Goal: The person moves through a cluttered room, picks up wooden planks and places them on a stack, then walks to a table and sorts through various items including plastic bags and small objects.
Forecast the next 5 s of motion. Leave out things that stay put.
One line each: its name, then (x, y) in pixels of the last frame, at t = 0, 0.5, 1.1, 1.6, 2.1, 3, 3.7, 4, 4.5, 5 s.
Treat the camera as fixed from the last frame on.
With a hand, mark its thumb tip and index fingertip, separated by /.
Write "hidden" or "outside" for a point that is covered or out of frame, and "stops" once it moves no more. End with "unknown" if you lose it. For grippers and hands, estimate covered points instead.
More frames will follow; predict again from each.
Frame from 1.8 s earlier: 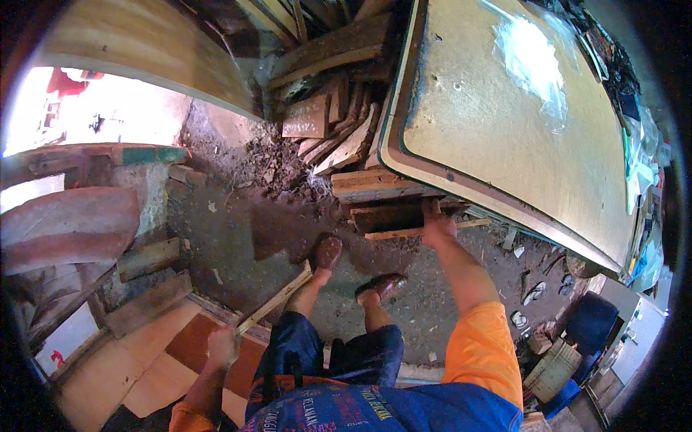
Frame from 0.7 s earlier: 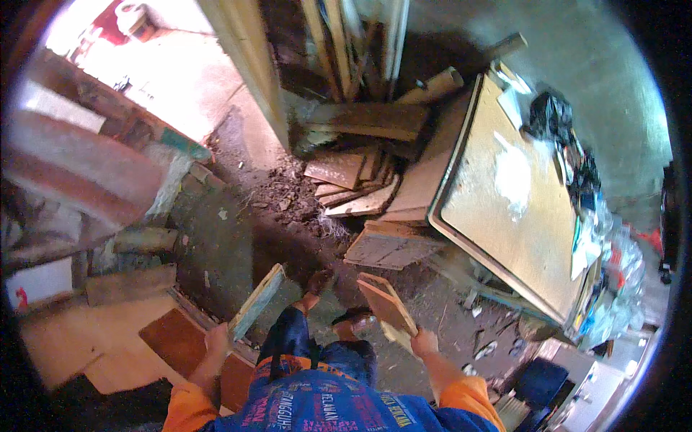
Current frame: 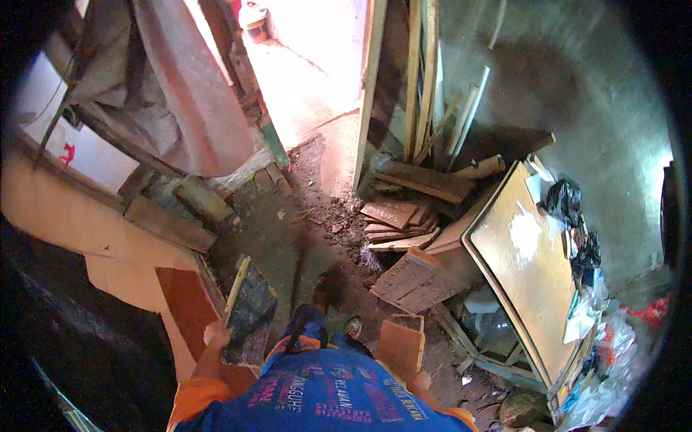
dark-faced wooden board with pale edge: (249, 308) (243, 313) (230, 277) (227, 248) (239, 227) hidden (284, 125) (282, 106) (268, 78) (256, 67)
tan wooden board: (399, 351) (393, 330) (355, 247) (345, 187) (326, 112) (337, 80) (333, 55) (327, 43) (314, 38) (300, 30)
small dark wooden board: (407, 322) (382, 278) (348, 219) (330, 152) (318, 80) (335, 55) (319, 44) (312, 35) (300, 34) (286, 29)
left hand: (231, 332)/(222, 327) (228, 335)/(225, 334) (215, 299)/(208, 297) (211, 270)/(204, 271) (225, 243)/(221, 245) (240, 155)/(239, 158) (278, 133)/(279, 135) (283, 111)/(281, 113) (271, 77)/(267, 81) (256, 66)/(252, 71)
right hand: (406, 375)/(417, 376) (402, 356)/(411, 356) (377, 271)/(385, 265) (360, 189)/(366, 184) (341, 105)/(350, 103) (348, 74)/(351, 75) (339, 49)/(344, 49) (333, 38)/(336, 37) (320, 34)/(322, 34) (305, 25)/(306, 25)

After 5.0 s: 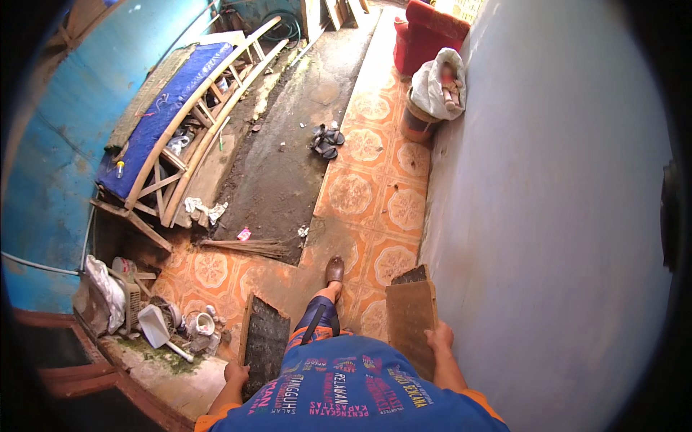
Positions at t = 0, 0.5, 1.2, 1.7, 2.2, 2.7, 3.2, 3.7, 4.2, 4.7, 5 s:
dark-faced wooden board with pale edge: (264, 343) (272, 263) (295, 160) (309, 111) (307, 61) (315, 41) (309, 23) outside outside outside outside
tan wooden board: (412, 326) (430, 240) (419, 114) (400, 47) (390, 21) (382, 5) outside outside outside outside (445, 5)
small dark wooden board: (411, 275) (423, 195) (402, 89) (384, 33) (378, 11) outside outside outside outside outside (461, 3)
left hand: (249, 368)/(239, 367) (253, 287)/(244, 286) (284, 180)/(272, 183) (302, 121)/(293, 123) (303, 64)/(293, 65) (311, 41)/(302, 43) (309, 25)/(304, 26) outside outside outside outside
right hand: (426, 332)/(433, 325) (447, 249)/(452, 244) (431, 117)/(433, 115) (412, 45)/(414, 44) (400, 21)/(400, 22) (390, 4)/(392, 5) outside outside outside outside (455, 3)/(457, 5)

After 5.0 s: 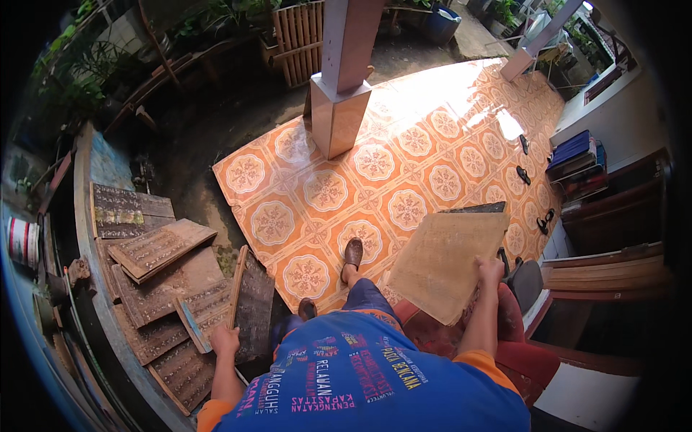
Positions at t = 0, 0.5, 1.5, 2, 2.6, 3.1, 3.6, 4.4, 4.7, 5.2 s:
dark-faced wooden board with pale edge: (252, 306) (277, 230) (333, 142) (366, 134) (360, 136) (363, 159) (361, 145) (366, 143) (371, 142) (376, 140)
tan wooden board: (447, 262) (453, 199) (426, 116) (408, 108) (386, 109) (368, 128) (372, 114) (398, 110) (396, 99) (381, 93)
small dark wooden board: (478, 207) (499, 134) hidden hidden hidden (371, 76) (379, 56) (386, 52) stops
left hand: (238, 330)/(230, 329) (256, 254)/(247, 253) (324, 152)/(316, 152) (360, 136)/(353, 135) (362, 138)/(353, 140) (366, 162)/(355, 165) (362, 148)/(351, 149) (365, 148)/(357, 150) (371, 145)/(362, 147) (378, 140)/(368, 141)
right hand: (479, 259)/(483, 258) (476, 197)/(479, 201) (436, 119)/(437, 126) (418, 108)/(417, 113) (396, 113)/(393, 117) (367, 129)/(364, 134) (375, 115)/(368, 115) (405, 109)/(401, 110) (398, 97)/(394, 97) (385, 91)/(381, 93)

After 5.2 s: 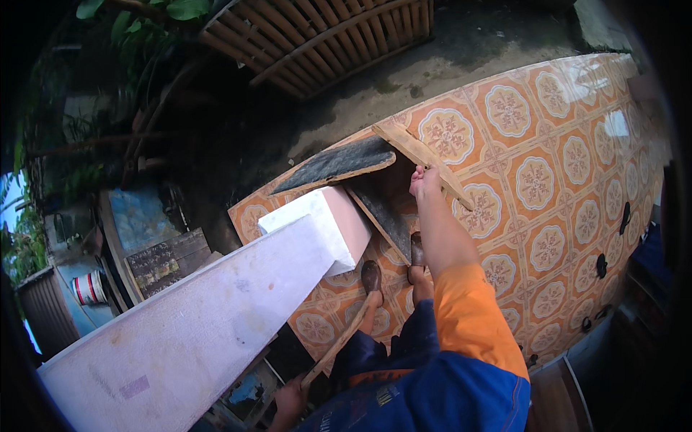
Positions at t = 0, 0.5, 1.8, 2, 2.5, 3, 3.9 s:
dark-faced wooden board with pale edge: (336, 346) (336, 331) (338, 338) (336, 335) (354, 330) (402, 341) (471, 177)
tan wooden board: (425, 162) (455, 205) (415, 217) (412, 214) (411, 222) stops
left hand: (309, 387)/(305, 376) (305, 375)/(301, 363) (307, 380)/(304, 370) (304, 379)/(300, 368) (319, 368)/(318, 355) (374, 378)/(374, 363) (166, 423)/outside
right hand: (431, 163)/(425, 164) (467, 215)/(463, 218) (392, 229)/(383, 226) (397, 224)/(390, 222) (410, 324)/(429, 301) (406, 352)/(401, 348) (479, 187)/(481, 177)

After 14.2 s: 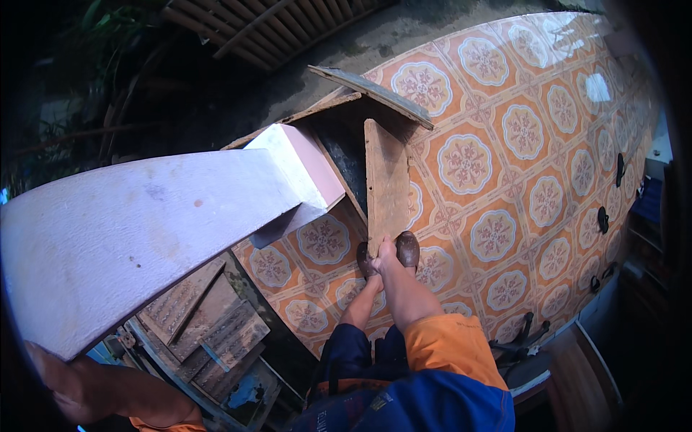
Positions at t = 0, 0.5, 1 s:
right hand: (389, 234)/(376, 231) (398, 238)/(385, 237) (417, 246)/(406, 254)

